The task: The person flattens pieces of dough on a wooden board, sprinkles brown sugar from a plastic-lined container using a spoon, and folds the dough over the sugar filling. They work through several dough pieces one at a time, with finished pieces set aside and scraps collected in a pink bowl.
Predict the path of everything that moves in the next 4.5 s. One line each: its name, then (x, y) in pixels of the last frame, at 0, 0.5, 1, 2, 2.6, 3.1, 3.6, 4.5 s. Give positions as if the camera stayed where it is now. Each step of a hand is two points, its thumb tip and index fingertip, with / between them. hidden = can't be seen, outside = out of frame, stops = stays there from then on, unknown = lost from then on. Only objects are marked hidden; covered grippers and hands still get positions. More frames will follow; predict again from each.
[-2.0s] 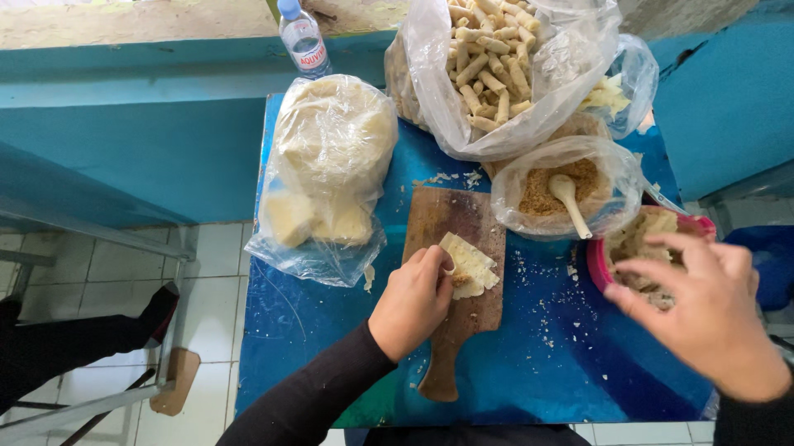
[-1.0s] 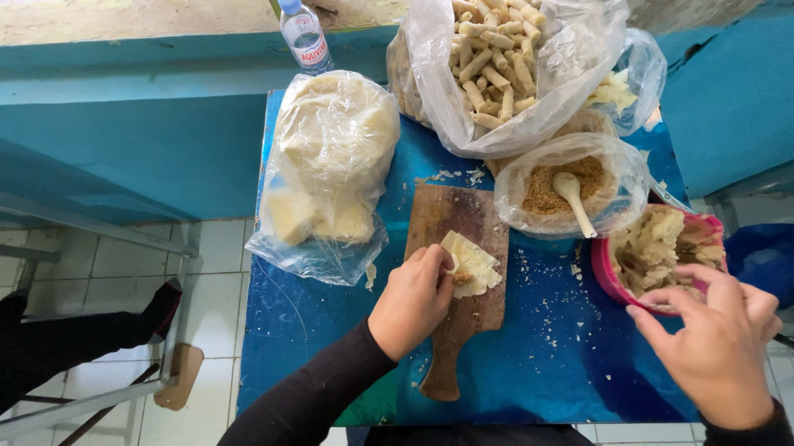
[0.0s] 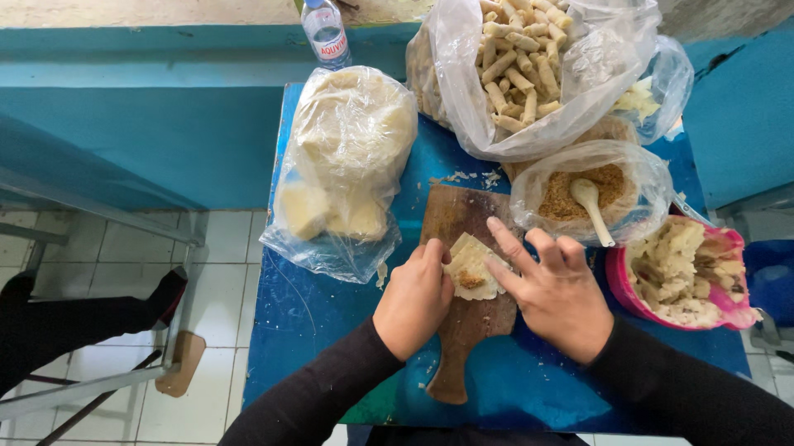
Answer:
thin dough wrapper with sugar filling: (473, 268) (477, 267) (475, 268) (471, 266) (468, 267) (473, 265) (468, 258) (467, 252)
left hand: (445, 274)/(443, 257) (447, 276)/(444, 259) (447, 274)/(445, 258) (460, 287)/(469, 268) (459, 292)/(462, 289) (460, 290)/(460, 291) (467, 296)/(462, 281) (464, 275)/(458, 271)
right hand: (521, 282)/(491, 255) (526, 265)/(490, 241) (508, 249)/(467, 229) (498, 281)/(493, 268) (493, 285)/(464, 255) (534, 278)/(507, 254) (485, 278)/(479, 264) (476, 273)/(476, 267)

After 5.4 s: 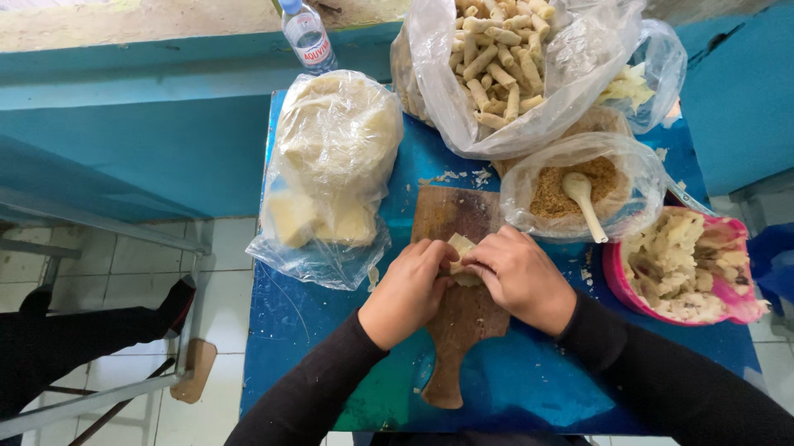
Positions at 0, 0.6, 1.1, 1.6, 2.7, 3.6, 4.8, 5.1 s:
cream plastic spoon: (584, 203) (584, 203) (584, 203) (584, 203) (584, 203) (606, 172) (519, 238) (606, 181)
left hand: (451, 283)/(453, 260) (449, 265)/(450, 260) (450, 260)/(453, 257) (448, 252)/(453, 246) (451, 262)/(439, 254) (448, 260)/(441, 257) (450, 263)/(444, 243) (458, 260)/(450, 239)
right hand: (473, 268)/(467, 263) (473, 262)/(468, 256) (474, 256)/(471, 248) (487, 260)/(463, 241) (597, 260)/(593, 204) (651, 150)/(636, 155) (568, 224)/(550, 221) (634, 197)/(638, 173)

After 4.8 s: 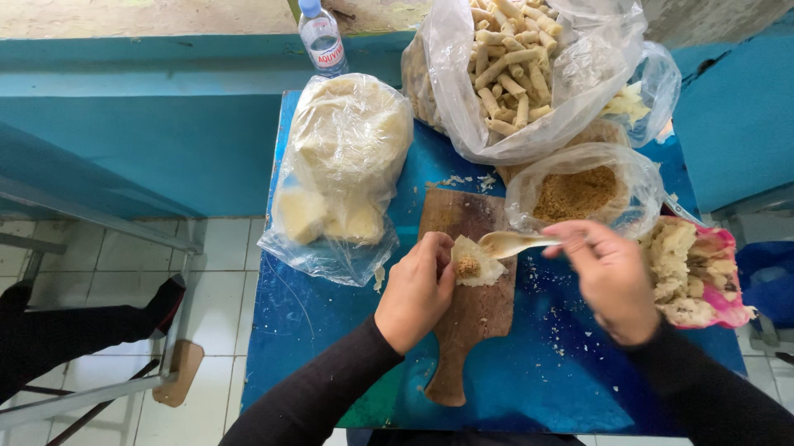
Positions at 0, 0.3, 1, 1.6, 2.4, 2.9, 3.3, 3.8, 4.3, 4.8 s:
second thin dough wrapper: (474, 263) (475, 262) (474, 261) (470, 259) (470, 257) (466, 259) (465, 258) (469, 250) stops
cream plastic spoon: (519, 243) (603, 190) (598, 200) stops
left hand: (452, 266)/(447, 245) (459, 263)/(452, 242) (466, 270)/(469, 249) (461, 274)/(464, 270) (459, 273)/(462, 259) (445, 285)/(461, 272) (459, 297)/(460, 270) (458, 267)/(454, 265) (449, 266)/(455, 260) (450, 257)/(447, 252)
right hand: (566, 230)/(549, 227) (630, 206)/(633, 184) (492, 271)/(495, 260) (499, 288)/(485, 268) (480, 279)/(483, 273) (491, 290)/(474, 270) (491, 295)/(480, 274) (477, 264)/(484, 261) (484, 267)/(468, 254) (472, 254)/(474, 248)

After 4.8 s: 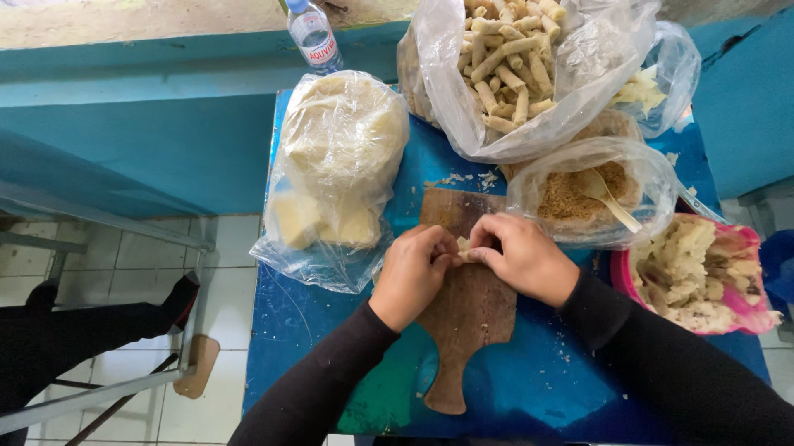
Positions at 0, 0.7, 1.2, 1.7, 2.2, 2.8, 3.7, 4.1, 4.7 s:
second thin dough wrapper: (463, 251) (463, 247) (456, 237) (471, 242) hidden hidden hidden hidden hidden
clear plastic bag of dough wrappers: (334, 175) (334, 175) (334, 175) (334, 175) (334, 175) (335, 166) stops
stack of triangular dough wrappers: (294, 218) (294, 218) (294, 218) (294, 218) (294, 218) (294, 218) (300, 216) (273, 221) (474, 285)
left hand: (453, 257)/(450, 252) (449, 256)/(454, 248) (434, 246)/(452, 228) (464, 254)/(473, 222) (485, 79)/(503, 18) (302, 263)/(306, 244) (291, 206)/(288, 206) (246, 218)/(265, 210) (440, 307)/(449, 297)
right hand: (476, 253)/(478, 246) (479, 251)/(469, 245) (484, 251)/(464, 233) (492, 241)/(488, 221) (493, 304)/(490, 284) (475, 325)/(459, 306) (477, 319)/(463, 299) (477, 319)/(463, 299) (492, 296)/(480, 277)

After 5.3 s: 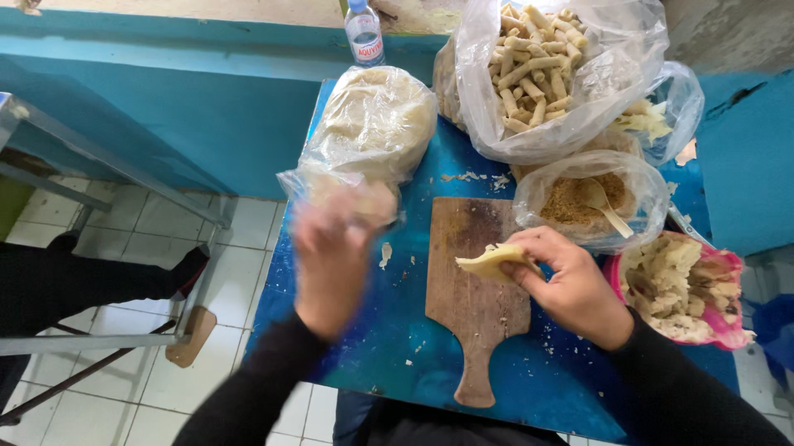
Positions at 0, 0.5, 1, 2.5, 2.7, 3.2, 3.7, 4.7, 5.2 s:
stack of triangular dough wrappers: (494, 260) (487, 259) (462, 271) (466, 266) (440, 240) (423, 227) (458, 253) (423, 229) (438, 237)
single triangular dough sheet: hidden hidden hidden (492, 217) (521, 189) (457, 220) (458, 196) stops
left hand: (355, 233)/(371, 200) (364, 224)/(376, 193) (431, 225)/(479, 239) (445, 282)/(462, 242) (429, 264)/(430, 221) (412, 254)/(411, 207) (440, 295)/(459, 234) (414, 255)/(410, 212) (427, 261)/(428, 216)
right hand: (505, 270)/(500, 254) (504, 261)/(498, 251) (480, 270)/(472, 227) (540, 222)/(532, 221) (548, 209)/(544, 202) (473, 271)/(472, 255) (464, 285)/(461, 270) (478, 268)/(479, 256) (469, 285)/(476, 264)

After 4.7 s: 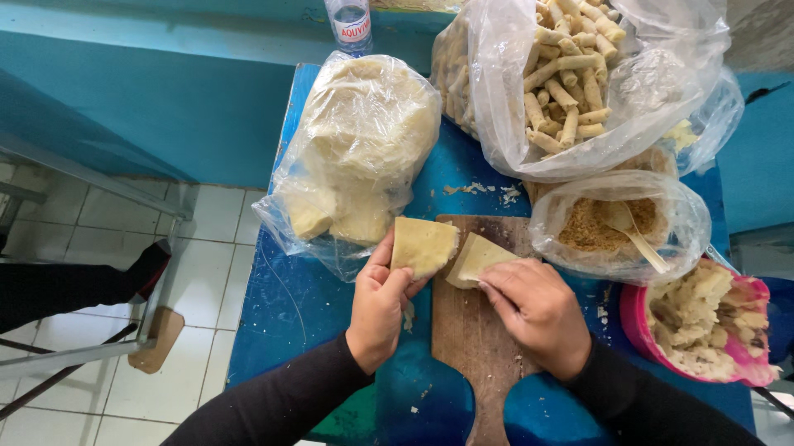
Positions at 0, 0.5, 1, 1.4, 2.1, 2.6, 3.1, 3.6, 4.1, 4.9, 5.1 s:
stack of triangular dough wrappers: (422, 247) (440, 256) (466, 278) (459, 285) (429, 251) (456, 270) (466, 284) (467, 292) (434, 258) (459, 278) (468, 295)
single triangular dough sheet: (478, 265) (485, 270) (494, 257) (494, 257) (494, 257) (494, 257) (494, 257) hidden hidden hidden hidden
single triangular dough sheet: hidden hidden hidden hidden hidden hidden hidden (511, 266) (485, 278) (500, 273) (500, 273)
left hand: (410, 271)/(403, 221) (426, 280)/(424, 225) (446, 322)/(460, 250) (445, 301)/(457, 253) (416, 273)/(417, 228) (434, 298)/(446, 243) (461, 324)/(467, 262) (447, 307)/(464, 262) (422, 279)/(427, 237) (444, 304)/(454, 252) (449, 332)/(469, 270)
right hand: (484, 290)/(485, 277) (474, 308)/(482, 287) (477, 311)/(473, 295) (521, 264)/(510, 261) (486, 304)/(489, 294) (473, 324)/(485, 298) (483, 318)/(475, 302) (544, 267)/(539, 257) (493, 308)/(495, 296) (476, 331)/(483, 310) (475, 327)/(477, 306)

